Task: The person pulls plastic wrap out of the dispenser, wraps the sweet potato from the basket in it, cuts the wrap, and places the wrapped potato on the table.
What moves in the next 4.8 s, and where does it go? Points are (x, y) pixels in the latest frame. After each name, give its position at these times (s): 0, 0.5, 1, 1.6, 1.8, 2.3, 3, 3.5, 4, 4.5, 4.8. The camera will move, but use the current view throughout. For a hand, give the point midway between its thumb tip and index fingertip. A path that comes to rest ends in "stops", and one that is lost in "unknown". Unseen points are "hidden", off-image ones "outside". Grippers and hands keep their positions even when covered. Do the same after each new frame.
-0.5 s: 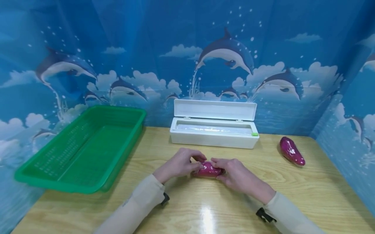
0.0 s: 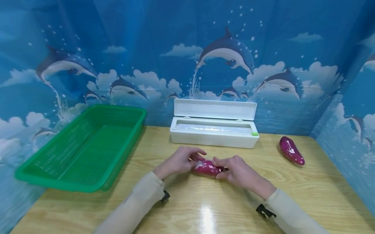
plastic-wrapped purple sweet potato: (208, 169) (209, 168) (210, 166) (208, 163) (208, 163) (222, 163) (275, 151) stops
left hand: (202, 160) (205, 163) (204, 161) (203, 161) (203, 157) (190, 137) stops
right hand: (213, 170) (214, 170) (214, 168) (214, 165) (213, 168) (226, 165) (281, 153) (277, 149) stops

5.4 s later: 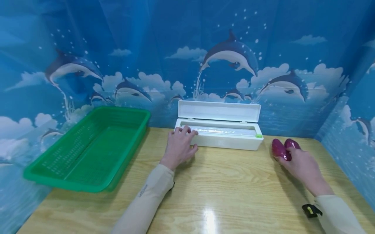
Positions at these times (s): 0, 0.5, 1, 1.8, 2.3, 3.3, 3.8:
small green slide cutter: (259, 136) (259, 136) (259, 136) (259, 136) (259, 136) (248, 135) (228, 133)
left hand: (196, 139) (196, 139) (200, 137) (233, 134) (254, 134) (246, 134) (226, 133)
right hand: (283, 156) (283, 157) (267, 141) (256, 133) stops

